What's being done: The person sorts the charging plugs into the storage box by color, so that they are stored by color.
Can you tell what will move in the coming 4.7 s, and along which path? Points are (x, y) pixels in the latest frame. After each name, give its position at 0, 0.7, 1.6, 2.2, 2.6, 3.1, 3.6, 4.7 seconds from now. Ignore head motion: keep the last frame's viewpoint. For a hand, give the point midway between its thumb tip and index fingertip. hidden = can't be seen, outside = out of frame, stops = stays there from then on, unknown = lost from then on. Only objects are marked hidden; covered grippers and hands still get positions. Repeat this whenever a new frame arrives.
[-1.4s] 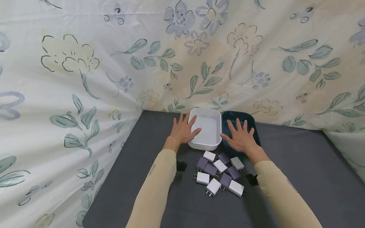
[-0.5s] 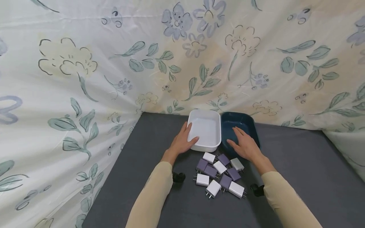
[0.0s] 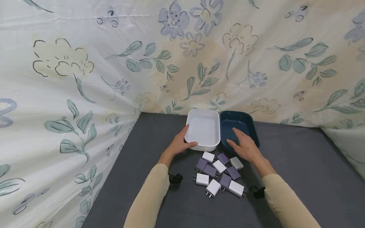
right hand: (232, 134) (235, 139) (241, 147) (241, 156) (240, 162) (239, 163) stops

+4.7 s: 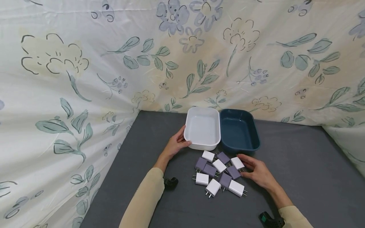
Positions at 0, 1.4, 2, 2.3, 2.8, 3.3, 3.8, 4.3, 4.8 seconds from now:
white charging plug: (237, 163) (238, 161) (230, 158) (227, 156) (223, 152) (217, 148) (213, 143) (213, 139) (210, 141)
right hand: (240, 165) (240, 163) (233, 159) (229, 157) (226, 153) (220, 150) (215, 144) (215, 139) (212, 136)

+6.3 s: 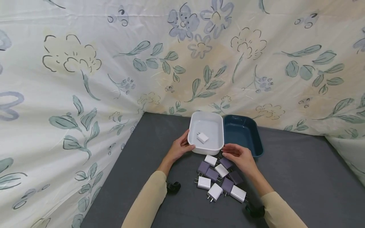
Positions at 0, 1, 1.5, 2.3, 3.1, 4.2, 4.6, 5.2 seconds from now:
purple charging plug: (236, 178) (236, 178) (236, 178) (235, 178) (236, 179) (237, 175) (237, 172) (236, 164)
right hand: (225, 150) (231, 161) (235, 166) (237, 174) (239, 178) (240, 172) (240, 170) (240, 163)

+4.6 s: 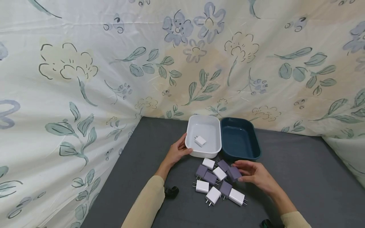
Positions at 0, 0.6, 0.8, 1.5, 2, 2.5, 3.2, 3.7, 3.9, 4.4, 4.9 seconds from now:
purple charging plug: (234, 174) (233, 166) (233, 163) (235, 154) (235, 150) (235, 150) (231, 151) stops
right hand: (238, 171) (238, 165) (238, 162) (240, 152) (239, 148) (240, 146) (236, 149) (235, 152) (235, 153) (234, 157) (234, 161)

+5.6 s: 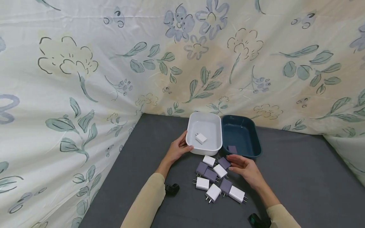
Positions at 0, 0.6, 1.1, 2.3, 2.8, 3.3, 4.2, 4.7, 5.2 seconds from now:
purple charging plug: (224, 163) (224, 163) (224, 163) (227, 166) (228, 166) (230, 165) (230, 164) (230, 163) (233, 157)
right hand: (230, 163) (226, 163) (225, 163) (229, 166) (232, 166) (234, 165) (234, 163) (235, 161) (239, 156)

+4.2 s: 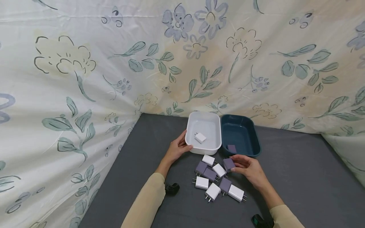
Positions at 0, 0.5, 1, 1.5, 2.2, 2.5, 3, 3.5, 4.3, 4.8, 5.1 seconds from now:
purple charging plug: (229, 165) (229, 163) (232, 157) (237, 153) (243, 148) (243, 148) (244, 147) (243, 147) (240, 151) stops
right hand: (233, 163) (233, 161) (237, 156) (242, 153) (248, 148) (248, 148) (248, 147) (248, 147) (248, 145) (243, 151) (242, 154)

